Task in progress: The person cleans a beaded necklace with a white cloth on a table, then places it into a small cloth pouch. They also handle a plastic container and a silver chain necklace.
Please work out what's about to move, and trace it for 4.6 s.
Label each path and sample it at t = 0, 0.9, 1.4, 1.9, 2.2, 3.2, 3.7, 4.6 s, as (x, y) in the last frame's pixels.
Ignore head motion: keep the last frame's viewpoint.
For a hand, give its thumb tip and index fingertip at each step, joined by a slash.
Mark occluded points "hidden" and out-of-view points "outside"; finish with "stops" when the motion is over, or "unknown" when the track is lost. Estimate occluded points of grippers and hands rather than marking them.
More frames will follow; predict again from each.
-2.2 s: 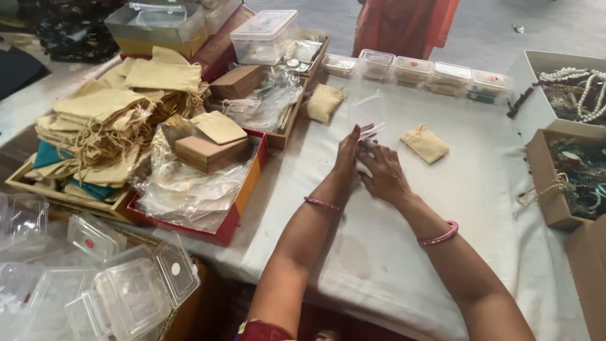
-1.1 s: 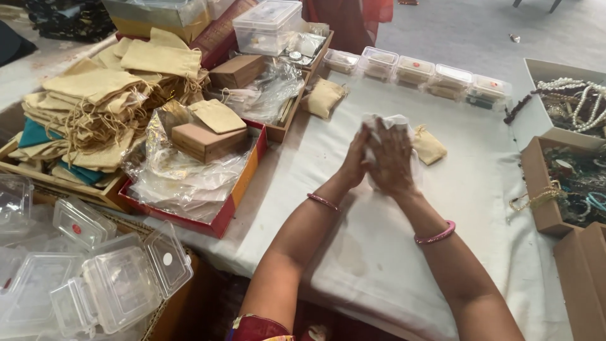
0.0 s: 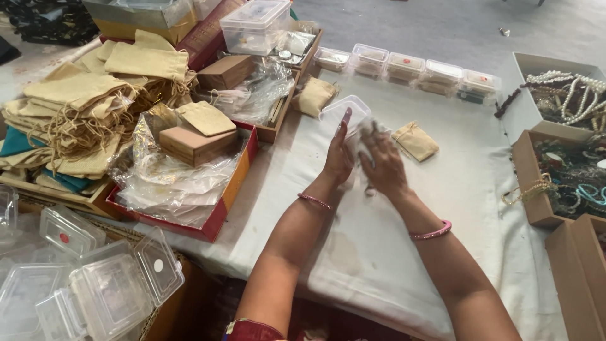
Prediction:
small clear plastic hinged container: (345, 123) (364, 139) (364, 133) (360, 126) (372, 119) (354, 127) (365, 127) (373, 143)
white wiping cloth: (370, 137) (374, 129) (369, 129) (368, 133) (398, 137) (365, 140) (366, 153) (381, 136)
left hand: (342, 122)/(351, 107) (353, 124)/(369, 119) (346, 123)/(375, 125) (338, 121)/(365, 118) (378, 144)/(377, 125) (350, 124)/(361, 120) (360, 134)/(368, 122) (350, 126)/(369, 114)
right hand: (360, 154)/(364, 127) (362, 153)/(363, 131) (351, 164)/(355, 136) (350, 165)/(356, 134) (403, 139)/(406, 121) (348, 171)/(350, 149) (352, 165)/(370, 137) (361, 152)/(375, 125)

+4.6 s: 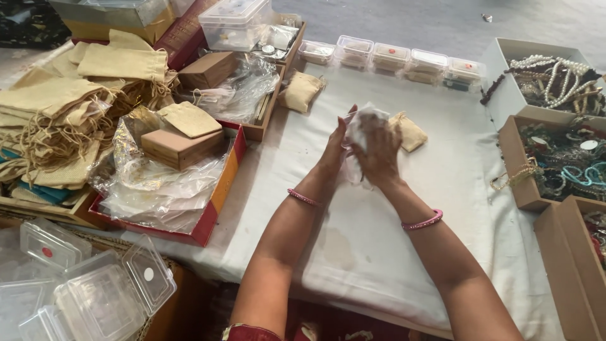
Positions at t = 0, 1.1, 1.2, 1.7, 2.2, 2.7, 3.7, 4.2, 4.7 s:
small clear plastic hinged container: (362, 133) (366, 137) (362, 134) (357, 123) (340, 116) (327, 115) (369, 110) (375, 119) (350, 109)
white wiping cloth: (369, 125) (400, 129) (412, 121) (370, 117) (356, 132) (349, 126) (378, 112) (392, 104) (364, 114)
left hand: (338, 117)/(356, 104) (358, 130)/(363, 120) (355, 125)/(358, 116) (346, 118)/(351, 101) (340, 118)/(343, 105) (339, 112)/(341, 112) (364, 125)/(370, 106) (364, 125)/(372, 111) (346, 117)/(350, 102)
right hand: (351, 143)/(363, 115) (387, 125)/(402, 118) (396, 118)/(426, 112) (359, 135)/(365, 112) (344, 150)/(345, 146) (342, 148)/(344, 120) (376, 130)/(384, 105) (379, 125)/(387, 100) (355, 142)/(354, 117)

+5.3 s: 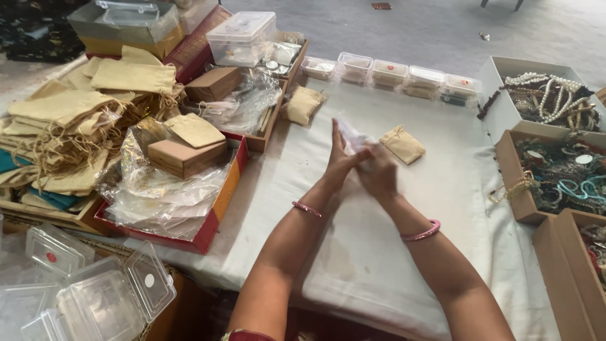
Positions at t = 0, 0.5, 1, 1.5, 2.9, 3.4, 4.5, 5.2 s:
small clear plastic hinged container: (351, 137) (340, 133) (348, 137) (348, 140) (352, 141) (344, 133) (346, 135) (335, 149)
white wiping cloth: (369, 150) (349, 143) (347, 140) (347, 149) (364, 147) (362, 139) (354, 159) (437, 167)
left hand: (366, 151)/(335, 119) (329, 128)/(355, 125) (331, 130)/(355, 128) (329, 131)/(351, 127) (374, 157)/(363, 132) (360, 146)/(341, 119) (348, 146)/(354, 140) (340, 158)/(319, 131)
right hand: (353, 159)/(364, 145) (341, 166)/(344, 139) (336, 174)/(338, 147) (351, 168)/(340, 159) (347, 175)/(358, 140) (341, 169)/(359, 136) (345, 175)/(354, 150) (404, 153)/(412, 139)

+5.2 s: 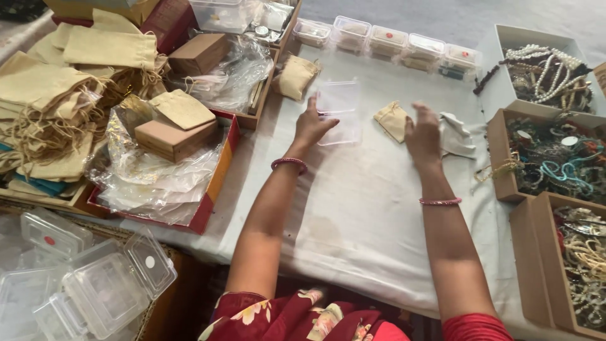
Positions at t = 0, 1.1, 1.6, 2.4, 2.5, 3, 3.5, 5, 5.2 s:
small clear plastic hinged container: (338, 116) (354, 135) (354, 135) (354, 135) (354, 135) (354, 135) (354, 135) (359, 123) (360, 122)
small beige drawstring pouch: (394, 121) (344, 130) (347, 136) stops
left hand: (339, 122)/(317, 92) (327, 123)/(329, 115) (336, 130)/(346, 107) (347, 133)/(341, 114) (347, 134)/(345, 110) (340, 132)/(339, 129) (338, 141)/(338, 141) (340, 147)/(337, 135) (334, 147)/(336, 138)
right hand: (406, 119)/(416, 105) (349, 125)/(354, 114) (353, 128)/(351, 123) (353, 137)/(353, 121) (354, 137)/(353, 125) (353, 138)/(356, 133) (355, 145)/(351, 143) (351, 145)/(356, 137) (358, 143)/(357, 136)

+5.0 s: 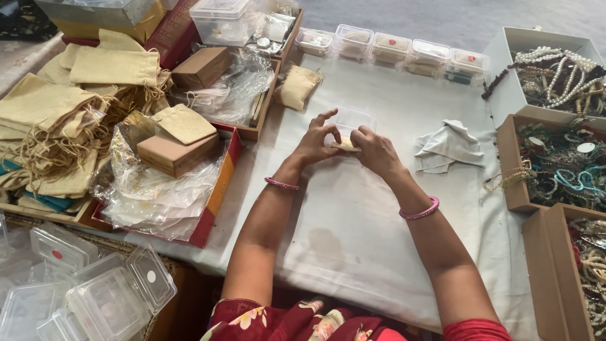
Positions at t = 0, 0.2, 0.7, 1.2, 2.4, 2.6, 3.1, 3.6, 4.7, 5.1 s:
small clear plastic hinged container: (351, 133) (352, 131) (355, 131) (356, 133) (343, 141) (343, 142) (344, 142) (349, 145) (325, 28) (307, 36)
left hand: (342, 153)/(338, 141) (336, 153)/(338, 144) (333, 143)/(335, 142) (342, 147)/(335, 134) (338, 160)/(340, 121) (338, 162)/(343, 128) (338, 164)/(343, 131) (342, 160)/(342, 129) (345, 142)/(338, 144) (340, 146)/(331, 142)
right hand: (353, 150)/(357, 142) (359, 148)/(358, 142) (359, 149)/(355, 148) (380, 116)/(393, 108) (350, 156)/(346, 137) (352, 153)/(346, 139) (353, 154)/(346, 145) (350, 161)/(346, 142) (329, 35)/(326, 35) (372, 42)/(379, 20)

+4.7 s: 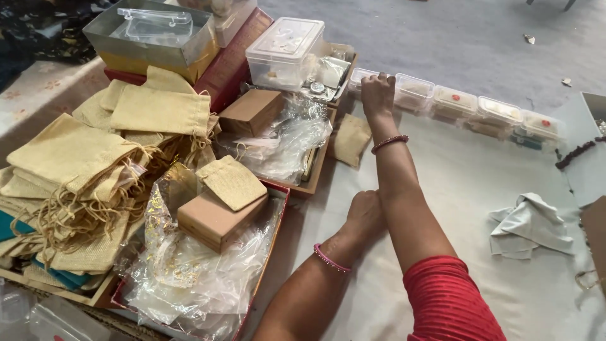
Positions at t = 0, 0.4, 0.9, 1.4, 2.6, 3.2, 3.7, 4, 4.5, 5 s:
small clear plastic hinged container: (367, 81) (347, 89) stops
turquoise beaded necklace: outside outside outside outside (435, 246) (435, 246) (435, 246) (382, 227) (394, 229) (395, 217)
dark thin chain necklace: hidden hidden hidden hidden hidden outside (386, 222) (371, 212) (389, 219) (394, 206)
left hand: (395, 207)/(387, 208) (387, 209)/(376, 204) (374, 205)/(365, 201) (374, 203)/(365, 198) (408, 245)/(409, 234) (394, 201)/(396, 198) (375, 196)/(375, 181) (380, 211)/(384, 190) (392, 199)/(395, 173) (357, 184)/(358, 169)
right hand: (369, 88)/(366, 87) (418, 99)/(427, 79) outside outside (603, 227)/(604, 225) outside (408, 197)/(407, 185) (375, 219)/(378, 210) (405, 202)/(402, 194) (427, 203)/(430, 196)

